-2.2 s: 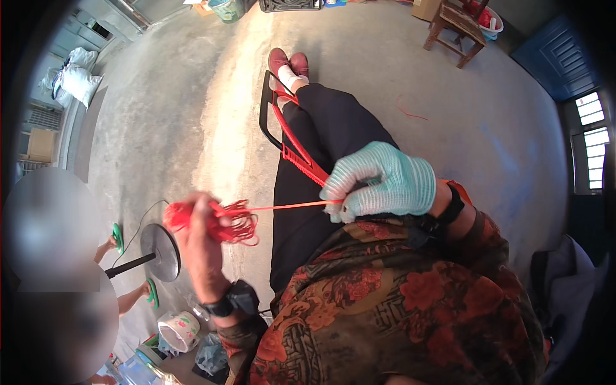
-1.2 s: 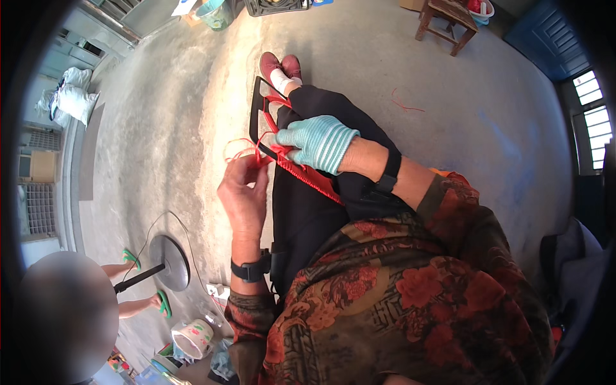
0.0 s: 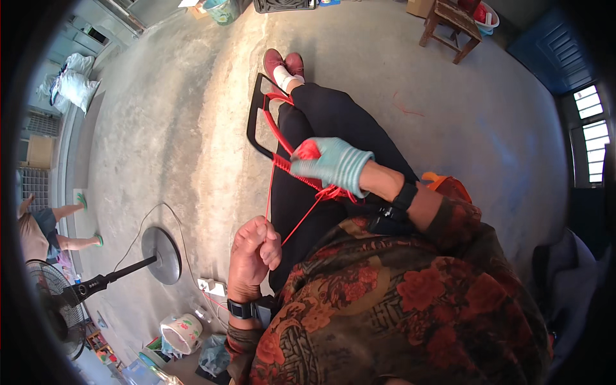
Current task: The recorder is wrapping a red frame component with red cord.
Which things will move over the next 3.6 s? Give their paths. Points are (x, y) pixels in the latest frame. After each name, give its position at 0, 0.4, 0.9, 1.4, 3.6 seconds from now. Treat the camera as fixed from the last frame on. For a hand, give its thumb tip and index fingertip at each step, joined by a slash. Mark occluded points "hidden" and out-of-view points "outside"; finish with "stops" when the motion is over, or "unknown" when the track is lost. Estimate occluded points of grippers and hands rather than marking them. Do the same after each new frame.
bundle of red cord: (320, 168) (304, 107) (222, 188) (251, 190) (330, 206)
left hand: (256, 224)/(269, 232) (261, 158)/(261, 138) (199, 181)/(214, 175) (258, 180)/(257, 171) (252, 167)/(255, 154)
right hand: (295, 164)/(301, 162) (292, 111)/(298, 100) (282, 134)/(281, 91) (305, 192)/(306, 190) (304, 197)/(315, 173)

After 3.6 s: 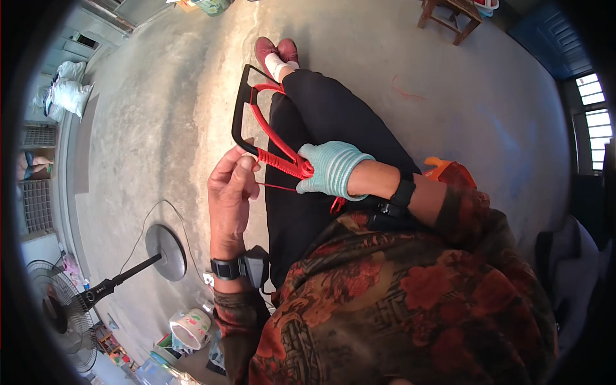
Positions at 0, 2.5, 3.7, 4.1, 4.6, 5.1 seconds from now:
bundle of red cord: (332, 195) (329, 179) (405, 99) (328, 77) (255, 159) (186, 259)
black frame partly wrapped in red cord: (267, 130) (277, 131) (273, 119) stops
left hand: (246, 160)/(249, 146) (56, 286)/(35, 230) (267, 185)/(282, 194) (235, 165)/(230, 136) (240, 158)/(247, 151) (170, 273)/(164, 246)
right hand: (304, 187)/(314, 162) (309, 189)/(312, 152) (413, 51)/(398, 59) (318, 68)/(315, 61) (285, 112)/(281, 102) (292, 219)/(290, 204)

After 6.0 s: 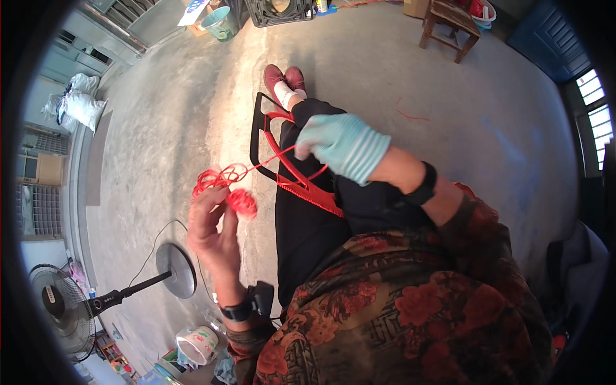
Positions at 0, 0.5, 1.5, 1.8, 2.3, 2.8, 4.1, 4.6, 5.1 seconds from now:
bundle of red cord: (226, 193) (314, 147) (381, 126) (297, 154) (266, 166) (207, 291) (254, 190) (328, 143) (332, 193)
left hand: (234, 204)/(226, 190) (259, 206)/(266, 199) (243, 234)/(259, 238) (256, 185)/(257, 166) (268, 185)/(272, 174) (178, 279)/(197, 278) (248, 196)/(247, 184) (264, 197)/(266, 188) (239, 226)/(257, 216)
right hand: (310, 152)/(300, 151) (333, 151)/(324, 140) (381, 83)/(366, 86) (281, 140)/(281, 128) (284, 167)/(275, 150) (269, 226)/(258, 203) (286, 180)/(281, 167) (355, 129)/(339, 127) (295, 177)/(300, 181)

